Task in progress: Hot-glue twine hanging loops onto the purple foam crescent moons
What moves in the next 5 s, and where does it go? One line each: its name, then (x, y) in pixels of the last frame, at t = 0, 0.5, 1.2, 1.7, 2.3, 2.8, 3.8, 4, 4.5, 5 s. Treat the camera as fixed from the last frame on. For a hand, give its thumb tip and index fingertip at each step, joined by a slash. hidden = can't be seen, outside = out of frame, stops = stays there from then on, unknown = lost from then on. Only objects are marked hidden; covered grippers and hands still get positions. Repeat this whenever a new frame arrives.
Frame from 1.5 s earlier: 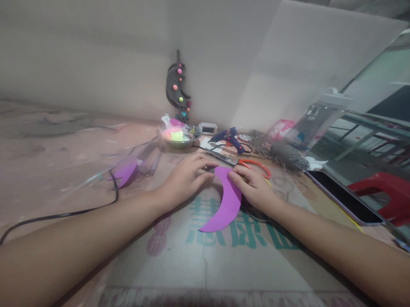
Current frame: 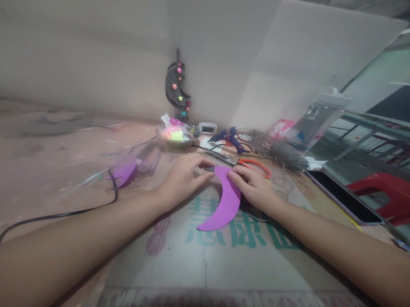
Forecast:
purple foam crescent moon: (229, 202) (229, 205) (229, 206) (229, 202) (230, 197) (230, 198) (240, 165) (228, 168) (234, 163) (239, 153)
length of gray twine: (254, 217) (254, 217) (254, 217) (255, 217) (255, 216) (255, 217) (248, 201) (213, 188) (215, 182) (262, 210)
left hand: (213, 173)/(213, 168) (214, 168)/(210, 174) (212, 169)/(210, 179) (211, 166)/(207, 176) (212, 170)/(213, 163) (212, 170)/(211, 165) (201, 154)/(200, 156) (205, 158)/(209, 175) (216, 172)/(206, 187) (214, 170)/(209, 178)
right hand: (228, 173)/(235, 185) (227, 175)/(236, 187) (226, 177)/(234, 187) (228, 173)/(236, 185) (230, 171)/(239, 182) (230, 170)/(238, 183) (244, 169)/(247, 170) (240, 177)/(234, 180) (239, 174)/(231, 175) (249, 152)/(243, 151)

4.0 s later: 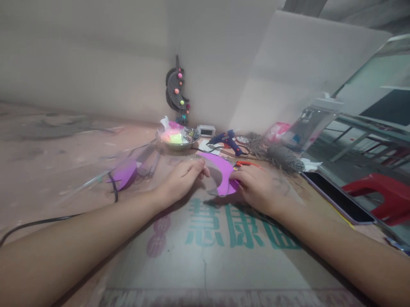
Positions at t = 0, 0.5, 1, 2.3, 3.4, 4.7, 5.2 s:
purple foam crescent moon: (226, 171) (232, 165) (237, 156) (221, 141) (233, 173) (230, 184) (227, 173)
blue hot glue gun: (225, 138) (225, 138) (225, 138) (225, 138) hidden (251, 166) (250, 168)
length of gray twine: (212, 190) (214, 184) (260, 211) (222, 232) (228, 244) stops
left hand: (203, 160)/(208, 177) (215, 175)/(205, 189) (213, 172)/(208, 181) (199, 155)/(195, 167) (207, 170)/(200, 181) (208, 176)/(207, 182) (210, 185)/(209, 185)
right hand: (238, 179)/(232, 182) (237, 176)/(230, 177) (246, 154)/(241, 154) (243, 227)/(216, 185) unknown

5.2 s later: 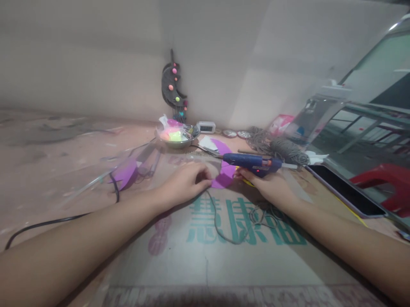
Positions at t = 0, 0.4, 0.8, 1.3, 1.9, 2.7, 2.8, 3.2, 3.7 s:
purple foam crescent moon: (227, 170) (224, 158) (231, 152) (235, 148) (229, 157) stops
blue hot glue gun: (252, 163) (262, 159) (256, 164) (260, 160) (255, 174) (252, 173) (251, 174) stops
left hand: (211, 182)/(210, 182) (211, 172)/(210, 173) (213, 175)/(214, 173) (210, 167)/(206, 179) (207, 166)/(201, 178) stops
right hand: (240, 170)/(240, 174) (247, 165)/(243, 167) (243, 172)/(243, 171) (244, 169)/(245, 170) (241, 181)/(240, 174) (240, 180)/(242, 177) (240, 181)/(243, 179) stops

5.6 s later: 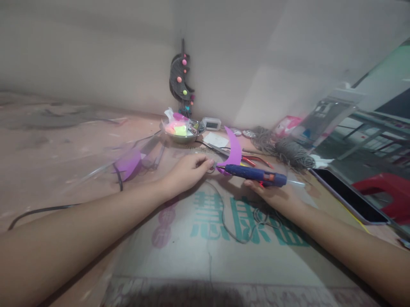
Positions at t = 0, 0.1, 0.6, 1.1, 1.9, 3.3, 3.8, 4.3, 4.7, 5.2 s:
purple foam crescent moon: (235, 153) (235, 153) (235, 153) (237, 153) (235, 153) (238, 154) (232, 141) (231, 129) (239, 153) (240, 167)
blue hot glue gun: (256, 175) (256, 175) (256, 174) (256, 174) (256, 174) (238, 123) (229, 132) stops
length of gray twine: (237, 240) (237, 240) (237, 240) (237, 239) (236, 239) (237, 239) (234, 236) (224, 212) (234, 206) (262, 209)
left hand: (213, 161)/(208, 173) (213, 161)/(208, 173) (214, 163)/(208, 174) (214, 163)/(207, 174) (214, 162)/(207, 174) (215, 162)/(210, 173) (209, 152)/(206, 164) (210, 143)/(207, 156) (215, 163)/(208, 174) (216, 168)/(208, 178)

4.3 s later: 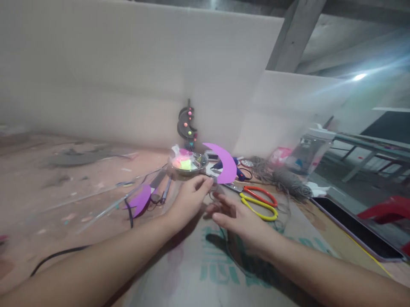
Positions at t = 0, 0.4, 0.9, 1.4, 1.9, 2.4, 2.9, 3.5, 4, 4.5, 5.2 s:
purple foam crescent moon: (229, 166) (239, 186) (241, 200) (236, 184) (238, 188) (243, 191) (244, 212) (248, 223) (267, 232) (257, 192) (258, 201)
length of gray twine: (231, 249) (239, 241) (267, 244) (227, 212) (256, 246) (228, 209) (263, 244) (264, 247) (281, 235) (229, 214) (228, 212)
left hand: (213, 178)/(211, 190) (218, 196)/(212, 207) (220, 201)/(213, 211) (216, 192)/(214, 202) (220, 199)/(213, 210) (222, 205)/(216, 215) (223, 210)/(218, 218) (226, 217)/(219, 226) (229, 226)/(220, 238) (227, 202)/(217, 213) (227, 209)/(219, 220)
right hand: (211, 213)/(206, 196) (232, 212)/(231, 219) (248, 194)/(246, 185) (227, 229)/(231, 220) (240, 213)/(235, 212) (233, 206)/(231, 207) (239, 202)/(238, 204) (240, 198)/(237, 200) (251, 184)/(250, 186) (249, 192)/(244, 171) (233, 207)/(230, 206)

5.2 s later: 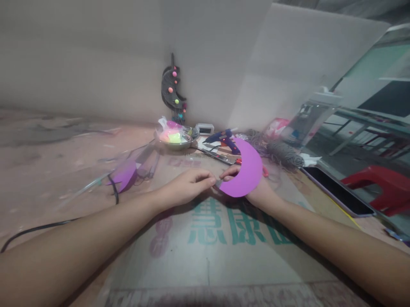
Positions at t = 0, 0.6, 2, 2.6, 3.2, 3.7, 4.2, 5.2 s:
purple foam crescent moon: (250, 171) (234, 152) (236, 151) (237, 151) (237, 151) (237, 154) (240, 149) (238, 150)
length of gray twine: (219, 183) (214, 174) (217, 173) stops
left hand: (217, 180)/(209, 191) (211, 169)/(207, 181) (214, 171)/(209, 182) (216, 179)/(221, 168) (216, 180)/(218, 170) (217, 180)/(214, 181) (214, 174)/(216, 170) (215, 178)/(214, 172)
right hand: (224, 178)/(221, 178) (238, 164)/(233, 171) (227, 173)/(229, 184) (227, 172)/(229, 185) (224, 175)/(227, 187) (223, 178)/(226, 188) (228, 172)/(230, 183) (226, 175)/(229, 183)

